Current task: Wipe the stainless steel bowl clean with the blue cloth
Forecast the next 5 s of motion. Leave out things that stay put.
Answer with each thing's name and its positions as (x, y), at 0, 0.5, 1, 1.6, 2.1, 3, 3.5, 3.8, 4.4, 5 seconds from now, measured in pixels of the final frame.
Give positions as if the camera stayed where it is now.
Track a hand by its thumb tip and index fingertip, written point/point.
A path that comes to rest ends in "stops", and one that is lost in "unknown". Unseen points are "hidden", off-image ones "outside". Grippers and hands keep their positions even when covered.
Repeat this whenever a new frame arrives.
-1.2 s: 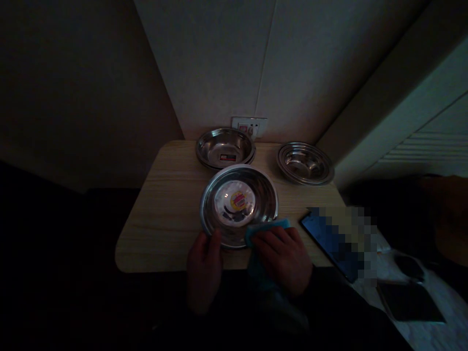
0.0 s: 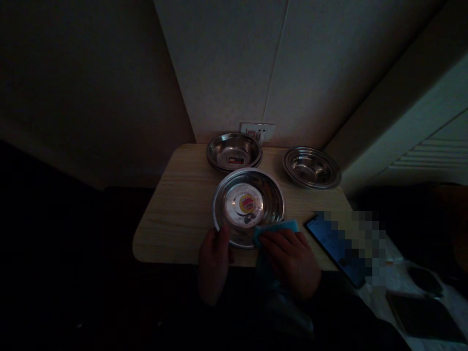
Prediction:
stainless steel bowl with round yellow sticker: (249, 207) (254, 208) (252, 206) (253, 207) (253, 208) (251, 209) (250, 209) (251, 210) (256, 209) (258, 212)
blue cloth: (273, 244) (256, 245) (250, 243) (260, 245) (266, 245) (259, 243) (277, 248) (270, 250) (252, 249) (264, 245)
left hand: (227, 226)/(229, 243) (233, 231)/(236, 244) (233, 230)/(234, 244) (229, 229)/(230, 246) (229, 230)/(228, 247) (230, 230)/(231, 244) (224, 224)/(224, 243) (226, 226)/(222, 227) (231, 231)/(230, 239) (231, 229)/(231, 239)
right hand: (264, 247)/(258, 239) (250, 251)/(245, 245) (241, 247)/(238, 243) (251, 249)/(246, 243) (257, 247)/(252, 242) (247, 252)/(242, 243) (270, 250)/(263, 241) (263, 255)/(255, 244) (245, 252)/(241, 246) (252, 252)/(247, 247)

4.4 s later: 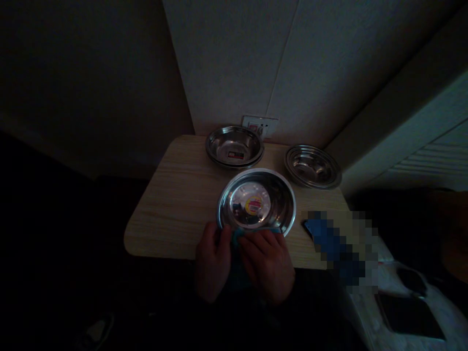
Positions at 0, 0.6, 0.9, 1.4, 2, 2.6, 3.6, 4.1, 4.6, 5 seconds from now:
stainless steel bowl with round yellow sticker: (256, 206) (257, 208) (254, 207) (247, 207) (246, 206) (245, 206) (248, 205) (248, 203) (246, 205) (244, 206)
blue cloth: (250, 246) (263, 242) (271, 243) (275, 246) (256, 242) (270, 246) (259, 243) (264, 243) (274, 250) (278, 256)
left hand: (229, 226)/(227, 234) (229, 225)/(228, 234) (225, 223)/(223, 234) (224, 226)/(221, 237) (223, 226)/(221, 237) (222, 224)/(219, 238) (224, 223)/(222, 236) (223, 223)/(221, 237) stops
right hand: (242, 248)/(239, 242) (250, 248)/(245, 244) (255, 249)/(251, 243) (265, 251)/(258, 240) (247, 250)/(243, 245) (264, 247)/(257, 237) (249, 249)/(245, 245) (254, 246)/(249, 240) (270, 244)/(264, 235) (277, 243)/(271, 234)

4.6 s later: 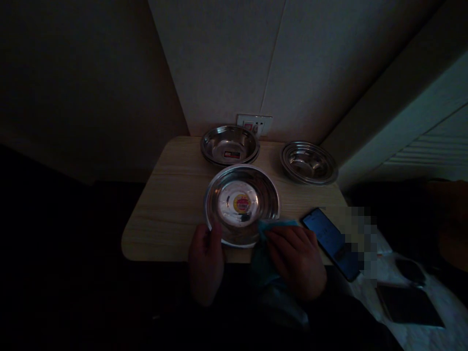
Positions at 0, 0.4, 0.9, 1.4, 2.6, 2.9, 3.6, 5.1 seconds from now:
blue cloth: (272, 249) (276, 254) (276, 253) (273, 251) (260, 242) (266, 246) (266, 247) (239, 244)
right hand: (268, 242)/(262, 234) (274, 241)/(268, 233) (273, 242)/(267, 233) (266, 242)/(261, 236) (254, 241)/(248, 235) (258, 240)/(252, 234) (258, 240)/(252, 233) (233, 246)/(230, 243)

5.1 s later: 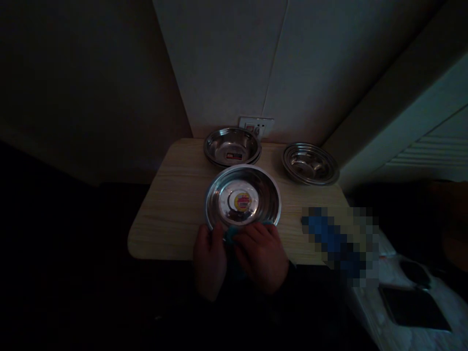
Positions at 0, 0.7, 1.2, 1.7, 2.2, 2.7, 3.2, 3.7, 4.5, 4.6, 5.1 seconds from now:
blue cloth: (241, 244) (240, 245) (245, 243) (282, 251) (275, 251) (274, 254) (246, 243) (239, 246) (282, 252) (275, 248) (280, 247)
left hand: (218, 223)/(219, 236) (218, 224)/(219, 238) (213, 222)/(214, 237) (214, 219)/(214, 232) (224, 226)/(222, 240) (224, 230)/(223, 238) (224, 230)/(224, 241) (220, 228)/(219, 242) stops
right hand: (235, 246)/(233, 242) (233, 242)/(230, 238) (232, 244)/(229, 241) (281, 242)/(273, 232) (269, 245)/(262, 238) (267, 251)/(260, 242) (235, 250)/(232, 245) (233, 248)/(231, 246) (271, 242)/(265, 237) (263, 244)/(258, 236) (272, 244)/(263, 237)

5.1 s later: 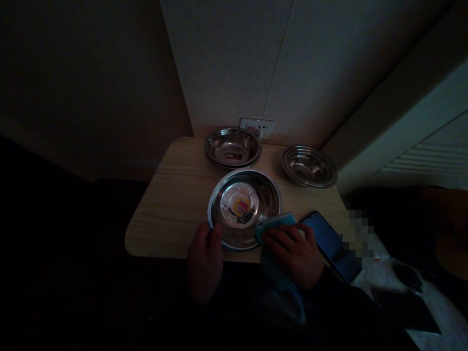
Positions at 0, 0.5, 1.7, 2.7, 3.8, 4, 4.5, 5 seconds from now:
stainless steel bowl with round yellow sticker: (244, 209) (245, 209) (243, 212) (245, 219) (243, 223) stops
blue cloth: (277, 247) (268, 241) (246, 242) (254, 243) (285, 213) (273, 227) (271, 223) (270, 246)
left hand: (220, 225)/(218, 241) (218, 225)/(217, 239) (218, 227)/(218, 241) (203, 217)/(208, 225) (205, 214)/(208, 211) (205, 215)/(209, 211) (204, 222)/(195, 213) (237, 223)/(237, 218)
right hand: (270, 244)/(261, 237) (261, 249)/(252, 242) (237, 251)/(232, 246) (240, 255)/(236, 255) (306, 179)/(301, 167) (274, 206)/(277, 182) (297, 197)/(278, 195) unknown

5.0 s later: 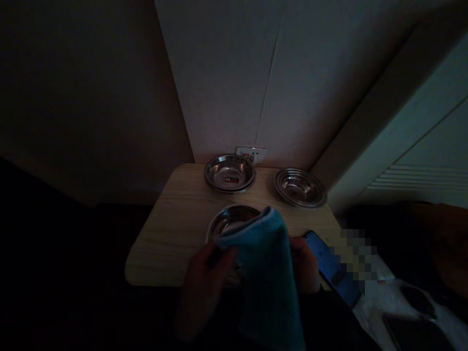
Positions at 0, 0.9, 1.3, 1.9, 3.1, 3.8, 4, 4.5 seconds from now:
blue cloth: (266, 268) (263, 261) (267, 270) (239, 232) (217, 252) (220, 238) (219, 247) (222, 238)
left hand: (235, 246)/(235, 241) (249, 275)/(240, 234) (234, 260)/(232, 244) (203, 229)/(212, 230) (203, 233)/(210, 235) (206, 233)/(214, 232) stops

